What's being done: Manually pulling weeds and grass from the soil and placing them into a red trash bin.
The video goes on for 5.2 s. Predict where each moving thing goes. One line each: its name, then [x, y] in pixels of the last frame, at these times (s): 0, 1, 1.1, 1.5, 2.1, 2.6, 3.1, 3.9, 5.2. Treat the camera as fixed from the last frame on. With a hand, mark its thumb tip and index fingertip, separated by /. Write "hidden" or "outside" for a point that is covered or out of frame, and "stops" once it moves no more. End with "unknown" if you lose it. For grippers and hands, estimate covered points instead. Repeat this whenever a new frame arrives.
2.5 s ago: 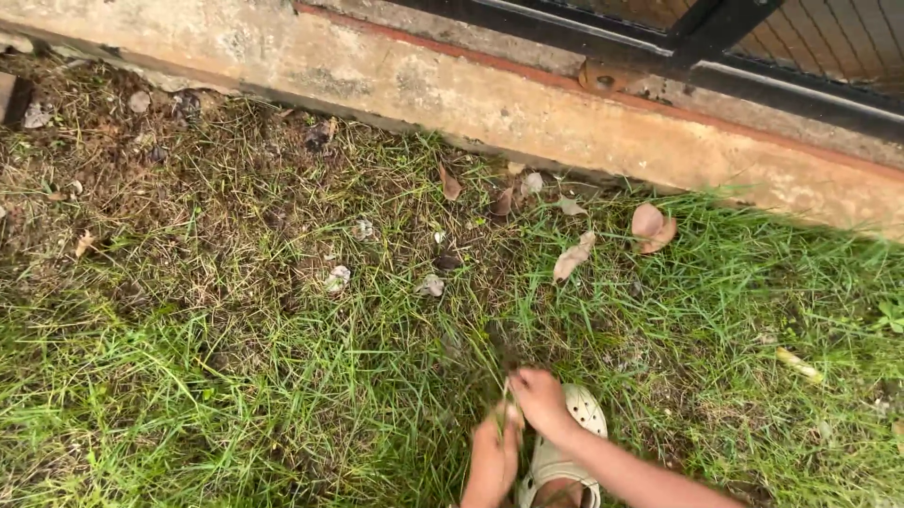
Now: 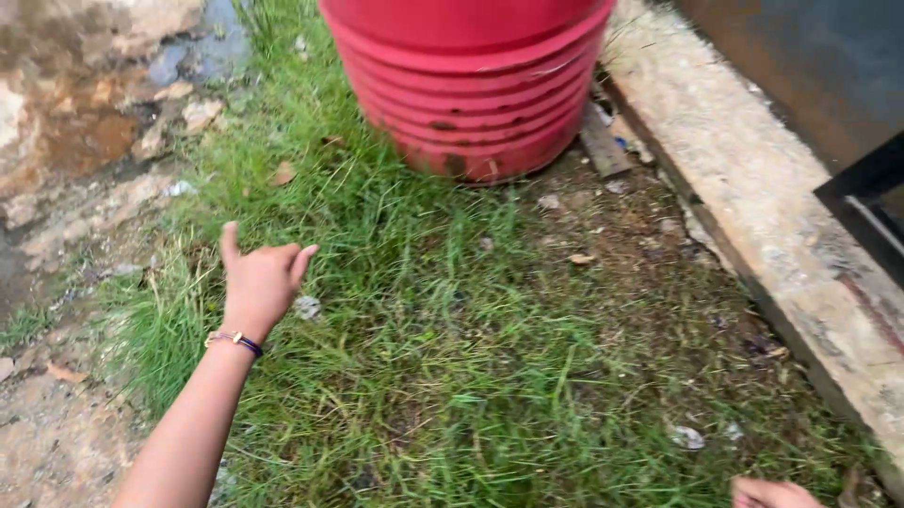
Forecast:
grass tuft with bare roots: hidden hidden hidden hidden hidden hidden hidden [497, 229] [450, 217]
left hand: [313, 250]/[300, 266] [516, 262]/[510, 258] [518, 270]/[510, 269] [515, 273]/[514, 276] [504, 265]/[506, 269] [502, 276]/[510, 282] [497, 228]/[487, 239] [481, 248]/[485, 262] [450, 217]/[448, 231]

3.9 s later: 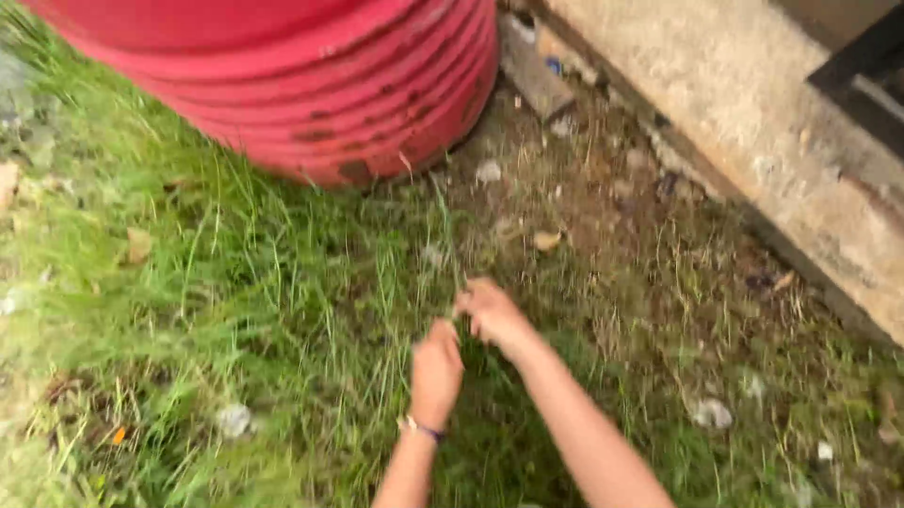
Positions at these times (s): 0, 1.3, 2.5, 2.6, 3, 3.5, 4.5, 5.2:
grass tuft with bare roots: [455, 303] [398, 293] [241, 456] [205, 491] [149, 495] hidden hidden hidden
bunch of green grass: hidden hidden hidden hidden hidden hidden [397, 250] [388, 222]
left hand: [445, 335]/[456, 348] [397, 298]/[403, 311] [254, 485]/[280, 490] outside outside [314, 421]/[317, 418] [390, 256]/[393, 260] [394, 230]/[377, 243]
right hand: [462, 303]/[465, 310] [409, 270]/[411, 289] [368, 466]/[360, 453] [399, 474]/[398, 480] [436, 448]/[448, 467] [450, 332]/[448, 339] [396, 240]/[389, 242] [465, 268]/[463, 266]

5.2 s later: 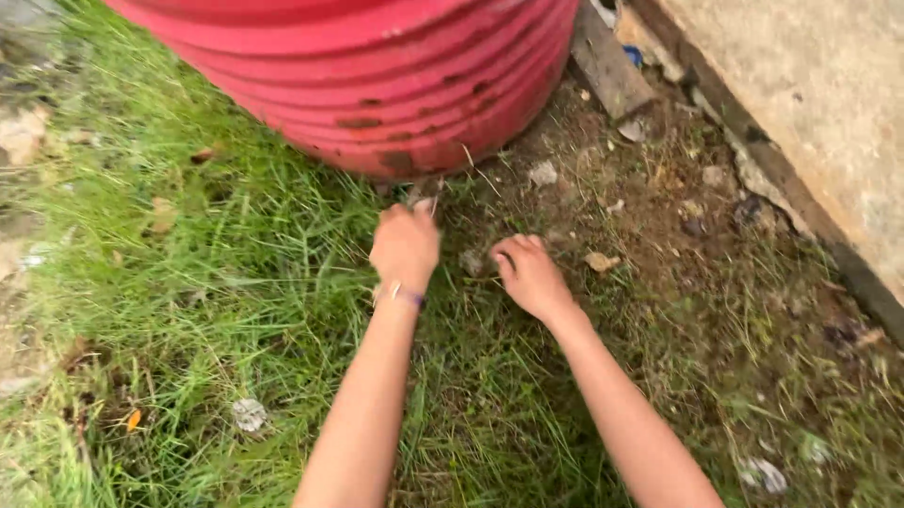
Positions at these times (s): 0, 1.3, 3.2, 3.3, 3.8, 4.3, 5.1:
bunch of green grass: [421, 202] [463, 303] [215, 457] [225, 460] hidden hidden hidden
left hand: [427, 211]/[407, 222] [448, 309]/[451, 302] [231, 475]/[231, 456] [252, 481]/[234, 459] [187, 426]/[179, 427] [673, 332]/[666, 312] [627, 384]/[619, 386]
right hand: [497, 260]/[494, 258] [473, 272]/[474, 286] [697, 366]/[704, 369] [692, 365]/[693, 364] [739, 456]/[742, 449] [765, 411]/[757, 400] [856, 422]/[845, 403]

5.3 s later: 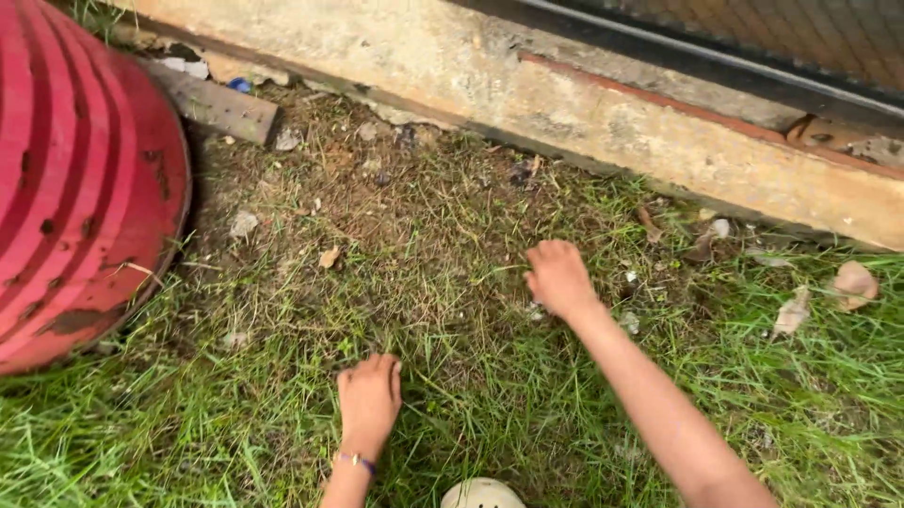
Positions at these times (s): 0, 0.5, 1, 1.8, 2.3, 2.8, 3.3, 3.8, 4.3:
few thin grass blades: hidden [466, 334] [404, 370] [460, 334] [435, 274] [403, 312] [367, 299] [373, 307] [330, 335]
left hand: [399, 366]/[396, 367] [461, 338]/[476, 326] [399, 366]/[423, 362] [461, 331]/[482, 327] [440, 286]/[454, 281] [403, 313]/[417, 309] [370, 297]/[388, 292] [367, 305]/[387, 292] [329, 335]/[341, 323]
right hand: [524, 276]/[530, 259] [471, 349]/[472, 362] [551, 241]/[571, 231] [554, 260]/[555, 276] [465, 299]/[464, 303] [455, 224]/[461, 230] [401, 297]/[401, 292] [407, 241]/[414, 256] [349, 272]/[361, 254]

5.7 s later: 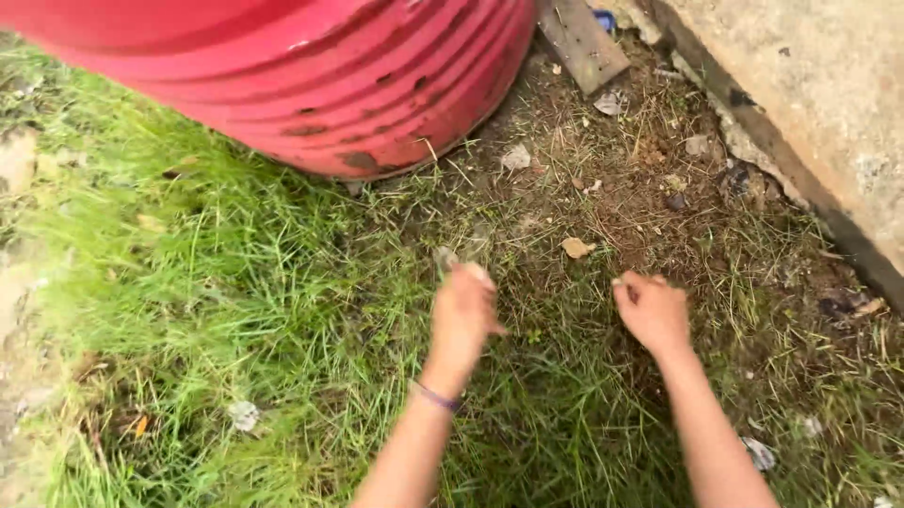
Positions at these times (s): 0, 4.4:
left hand: [472, 276]/[499, 299] outside
right hand: [615, 285]/[615, 293] outside

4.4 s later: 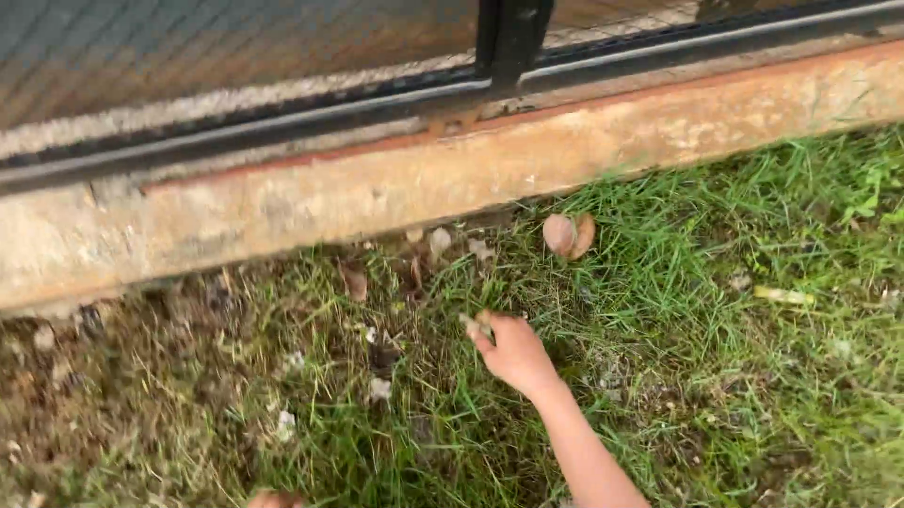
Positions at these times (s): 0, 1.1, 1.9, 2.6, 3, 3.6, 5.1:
long pale dry leaf: [473, 327] [556, 227] [385, 267] [352, 420] [351, 397] outside hidden
round pinkish dry leaf: [559, 233] [577, 240] [378, 283] [326, 351] [351, 351] [224, 477] hidden
tan dry leaf: [582, 237] [596, 243] [384, 310] [285, 394] [308, 367] [144, 497] hidden
reddish-brown dry leaf: [353, 282] [353, 282] [328, 307] [306, 404] hidden hidden hidden
crumpled grey scrap: [380, 388] [380, 388] [380, 388] [380, 388] [401, 380] [207, 465] hidden
left hand: [323, 483]/[328, 471] [422, 430]/[433, 420] [328, 320]/[331, 311] [304, 388]/[306, 391] [338, 366]/[311, 348] [202, 471]/[193, 451] outside
right hand: [470, 341]/[474, 330] [553, 248]/[570, 238] [375, 293]/[384, 273] [391, 399]/[377, 363] [410, 387]/[400, 368] [220, 471]/[211, 449] [349, 441]/[345, 430]

